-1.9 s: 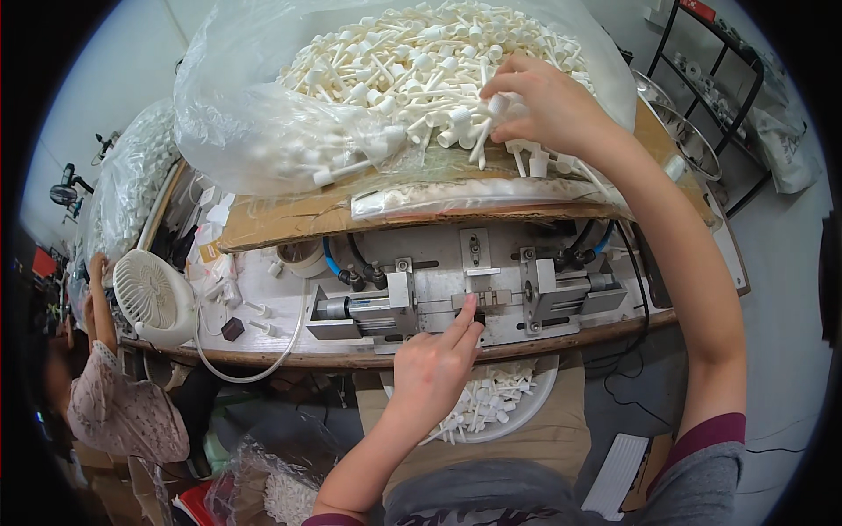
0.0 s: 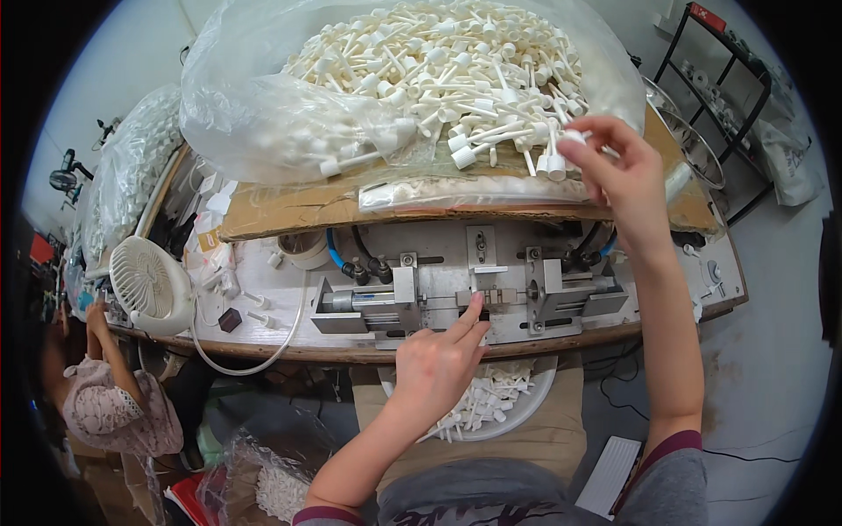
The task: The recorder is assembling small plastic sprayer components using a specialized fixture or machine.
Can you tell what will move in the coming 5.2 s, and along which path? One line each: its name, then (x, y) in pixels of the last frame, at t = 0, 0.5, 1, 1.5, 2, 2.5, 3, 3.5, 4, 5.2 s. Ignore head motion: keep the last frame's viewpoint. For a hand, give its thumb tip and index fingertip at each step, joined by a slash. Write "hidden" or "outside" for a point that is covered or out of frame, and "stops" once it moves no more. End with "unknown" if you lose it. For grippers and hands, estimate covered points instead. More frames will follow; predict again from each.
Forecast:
white plastic sprayer nozzle: (475, 289) (469, 371) hidden hidden hidden hidden hidden hidden hidden hidden
white plastic sprayer nozzle: (571, 139) (487, 325) (476, 320) hidden hidden hidden hidden hidden hidden hidden
white plastic sprayer nozzle: (474, 153) (468, 151) (452, 140) (460, 320) (443, 320) (452, 331) (475, 290) hidden hidden hidden
white plastic sprayer nozzle: hidden hidden hidden (507, 315) (474, 293) (475, 324) hidden hidden hidden hidden
white plastic sprayer nozzle: hidden hidden hidden (557, 160) (557, 160) (557, 160) (562, 158) (548, 261) (478, 328) hidden
white plastic sprayer nozzle: hidden hidden hidden hidden hidden hidden hidden (615, 313) (574, 350) (471, 296)
left hand: (481, 351)/(482, 328) (477, 164)/(466, 134) (463, 154)/(439, 150) (487, 332)/(483, 322) (452, 356)/(441, 284) (453, 366)/(453, 332) (479, 351)/(481, 329) (512, 347)/(500, 309) (479, 365)/(482, 338) (528, 146)/(521, 124)
right hand: (566, 148)/(569, 132) (498, 359)/(495, 338) (482, 353)/(483, 332) (505, 353)/(513, 328) (485, 352)/(482, 336) (581, 213)/(571, 186) (569, 155)/(557, 144) (561, 279)/(574, 270) (534, 362)/(531, 320) (478, 352)/(481, 334)

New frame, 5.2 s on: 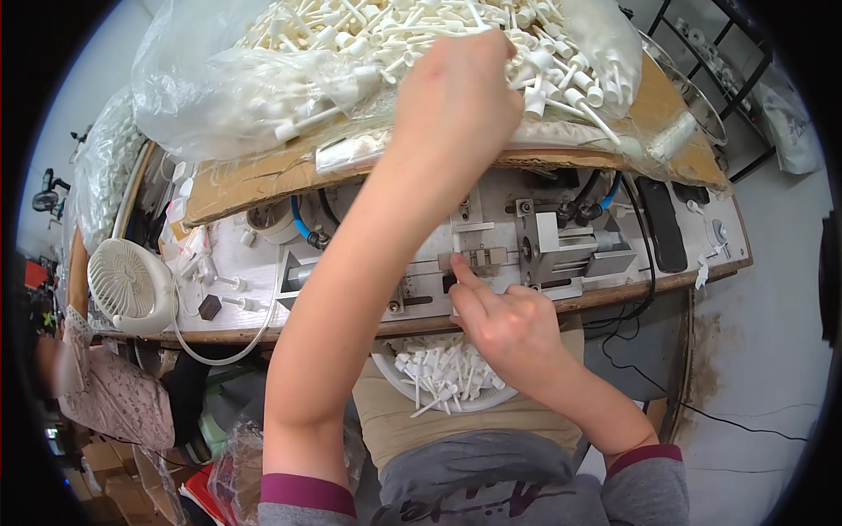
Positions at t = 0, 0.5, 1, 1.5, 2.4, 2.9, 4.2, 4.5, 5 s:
white plastic sprayer nozzle: (457, 258) (469, 270) hidden hidden hidden hidden hidden hidden hidden
white plastic sprayer nozzle: hidden (457, 281) (463, 254) (462, 300) hidden hidden hidden hidden hidden
white plastic sprayer nozzle: (535, 97) (538, 97) (512, 122) (490, 286) (463, 300) hidden hidden hidden hidden
white plastic sprayer nozzle: hidden hidden hidden hidden hidden (497, 79) (461, 284) (456, 319) hidden
white plastic sprayer nozzle: hidden hidden hidden hidden hidden hidden hidden (423, 85) (463, 259)
white plastic sprayer nozzle: hidden hidden hidden hidden hidden hidden (545, 98) (545, 98) (512, 104)
left hand: (512, 86)/(503, 62) (459, 326)/(476, 280) (464, 317)/(467, 293) (466, 163)/(450, 139) (449, 281)/(457, 235) (465, 318)/(469, 296) (453, 75)/(458, 65) (451, 102)/(436, 81) (469, 322)/(470, 298)
right hand: (469, 320)/(470, 299) (542, 127)/(548, 102) (514, 133)/(518, 111) (502, 314)/(501, 292) (482, 279)/(488, 252) (499, 98)/(504, 70) (471, 325)/(474, 302) (507, 252)/(520, 228) (500, 109)/(530, 105)

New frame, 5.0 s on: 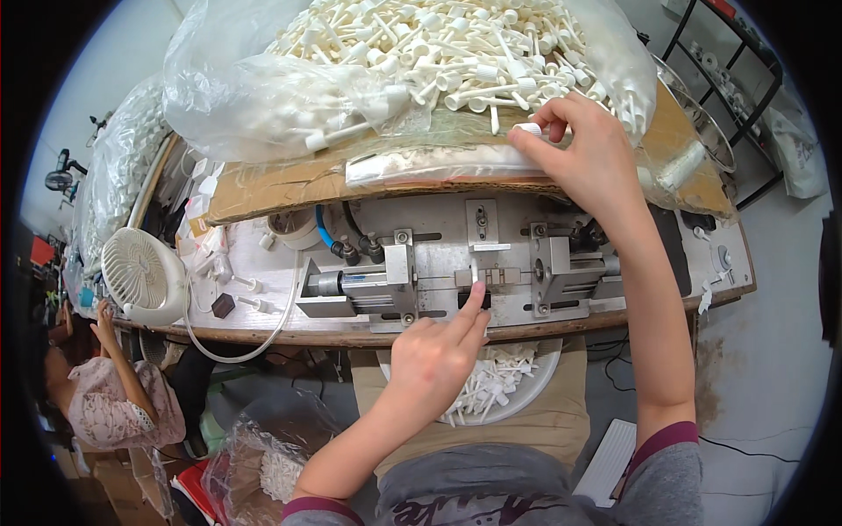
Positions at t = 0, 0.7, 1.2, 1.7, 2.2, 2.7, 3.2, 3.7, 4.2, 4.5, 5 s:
white plastic sprayer nozzle: (475, 277) (470, 331) hidden hidden hidden hidden hidden hidden hidden hidden hidden
white plastic sprayer nozzle: (529, 131) (502, 311) (477, 290) (475, 280) (463, 364) hidden hidden hidden hidden hidden hidden
white plastic sprayer nozzle: hidden hidden hidden (461, 102) (464, 232) (476, 271) (469, 318) hidden hidden hidden hidden
white plastic sprayer nozzle: hidden hidden hidden hidden hidden (533, 75) (536, 290) (474, 273) (477, 323) hidden hidden
white plastic sprayer nozzle: hidden hidden hidden hidden (443, 125) (443, 125) (443, 125) (458, 122) (468, 272) (475, 278) (475, 269)
white plastic sprayer nozzle: hidden hidden hidden hidden hidden hidden hidden hidden (596, 137) (566, 127) (569, 117)
left hand: (478, 339)/(480, 315) (467, 172)/(470, 132) (497, 89)/(467, 70) (466, 105)/(465, 86) (459, 268)/(469, 227) (472, 334)/(479, 310) (482, 321)/(484, 291) (471, 136)/(440, 120) (468, 306)/(471, 269) (475, 344)/(478, 322) (480, 334)/(483, 307)
right hand: (517, 136)/(546, 133) (514, 342)/(512, 322) (495, 344)/(487, 324) (490, 340)/(489, 320) (530, 97)/(521, 76) (535, 106)/(534, 85) (534, 317)/(536, 288) (487, 338)/(487, 323) (545, 236)/(562, 209) (551, 135)/(577, 123) (577, 138)/(577, 118)

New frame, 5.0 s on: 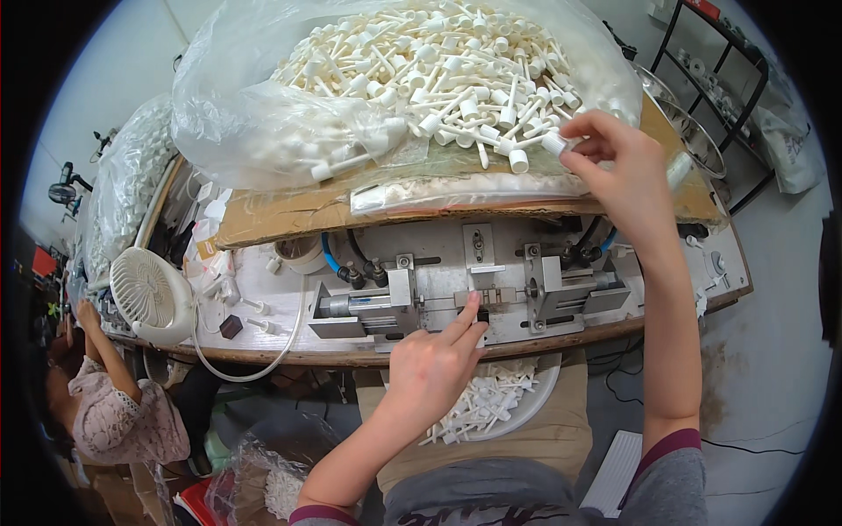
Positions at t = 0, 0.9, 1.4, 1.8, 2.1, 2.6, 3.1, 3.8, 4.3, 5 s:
white plastic sprayer nozzle: (472, 289) (473, 291) (472, 318) hidden hidden hidden hidden hidden hidden hidden
white plastic sprayer nozzle: hidden hidden (574, 184) (488, 307) (500, 333) (472, 296) (468, 325) hidden hidden hidden
white plastic sprayer nozzle: hidden hidden (542, 164) (477, 314) (470, 339) (425, 335) (463, 370) (472, 294) hidden hidden
white plastic sprayer nozzle: hidden hidden (540, 188) (466, 315) (454, 342) (411, 334) (437, 343) (422, 343) (473, 301) (474, 307)
white plastic sprayer nozzle: hidden (495, 164) (495, 164) (495, 164) (495, 164) (495, 164) (495, 164) (495, 164) (500, 163) (448, 345)
white plastic sprayer nozzle: hidden hidden hidden (528, 157) (528, 157) (528, 157) (528, 157) (528, 157) (533, 156) (508, 317)
left hand: (479, 351)/(481, 326) (479, 351)/(480, 331) (494, 339)/(483, 286) (493, 329)/(497, 301) (466, 349)/(476, 350) (417, 342)/(440, 345) (449, 356)/(463, 349) (443, 383)/(425, 337) (480, 356)/(481, 333) (449, 334)/(473, 325)
right hand: (563, 162)/(563, 143) (541, 126)/(535, 122) (576, 151)/(560, 148) (515, 312)/(512, 281) (496, 370)/(502, 344) (485, 354)/(484, 341) (476, 402)/(476, 374) (479, 354)/(485, 340) (500, 172)/(513, 157) (488, 363)/(490, 337)

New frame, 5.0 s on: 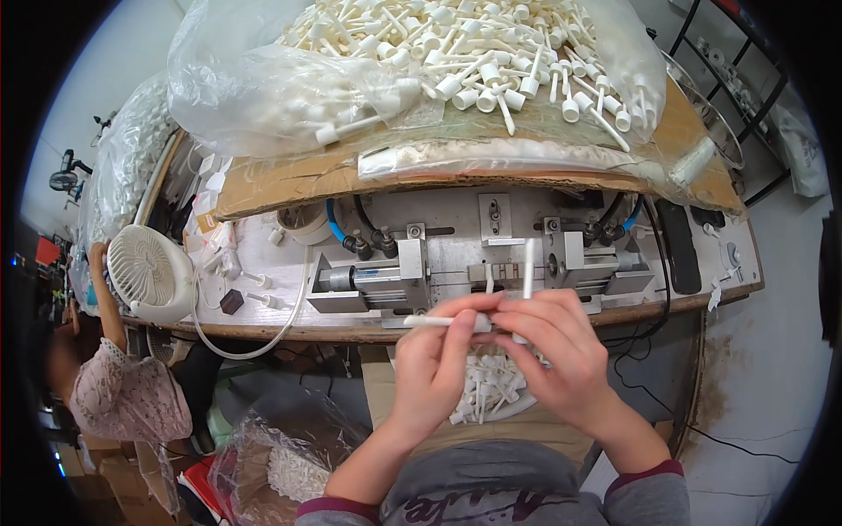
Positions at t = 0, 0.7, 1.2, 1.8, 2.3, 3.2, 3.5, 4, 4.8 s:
white plastic sprayer nozzle: (460, 322) (442, 308) (454, 309) (487, 266) hidden hidden hidden hidden hidden
white plastic sprayer nozzle: (526, 295) (488, 289) (488, 273) hidden hidden hidden hidden hidden hidden
white plastic sprayer nozzle: hidden (566, 102) (566, 102) (560, 111) (497, 294) (487, 271) (497, 367) hidden hidden
white plastic sprayer nozzle: hidden (588, 109) (588, 109) (584, 115) (519, 289) (568, 315) (499, 287) (489, 278) (490, 308)
left hand: (461, 310)/(488, 302) (451, 351)/(437, 286) (461, 352)/(450, 309) (489, 331)/(494, 306) (509, 330)/(499, 272) (489, 330)/(494, 305) (490, 384)/(497, 359) (493, 414)/(495, 395) (462, 426)/(441, 365)
right hand: (502, 343)/(507, 315) (484, 336)/(489, 311) (489, 334)/(495, 307) (555, 125)/(561, 104) (511, 323)/(501, 285) (566, 320)/(575, 297) (508, 317)/(509, 311) (500, 328)/(496, 309) (504, 406)/(490, 374)

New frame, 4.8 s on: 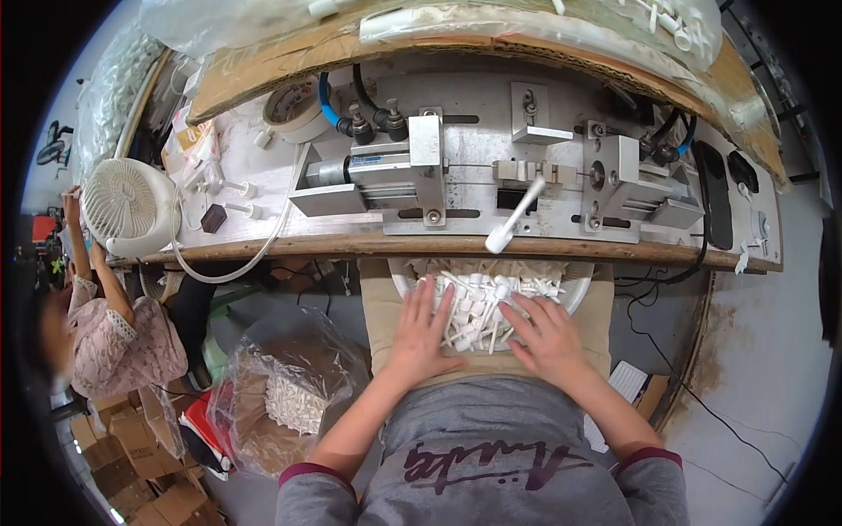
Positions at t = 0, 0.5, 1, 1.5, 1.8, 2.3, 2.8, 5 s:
white round basket of parts: (489, 295) (489, 295) (489, 295) (491, 295) (506, 288) (503, 275) (497, 294) (385, 374)
left hand: (468, 354)/(450, 284) (495, 288)/(467, 245) (458, 312)/(441, 262) (425, 299)/(388, 268) (405, 296)/(375, 265) (389, 290)/(360, 259) (417, 300)/(381, 269) (561, 401)/(587, 371)
right hand: (517, 336)/(505, 298) (492, 292)/(508, 260) (520, 295)/(521, 257) (506, 337)/(500, 315) (492, 344)/(490, 329) (484, 333)/(484, 326) (495, 345)/(496, 337) (648, 525)/outside

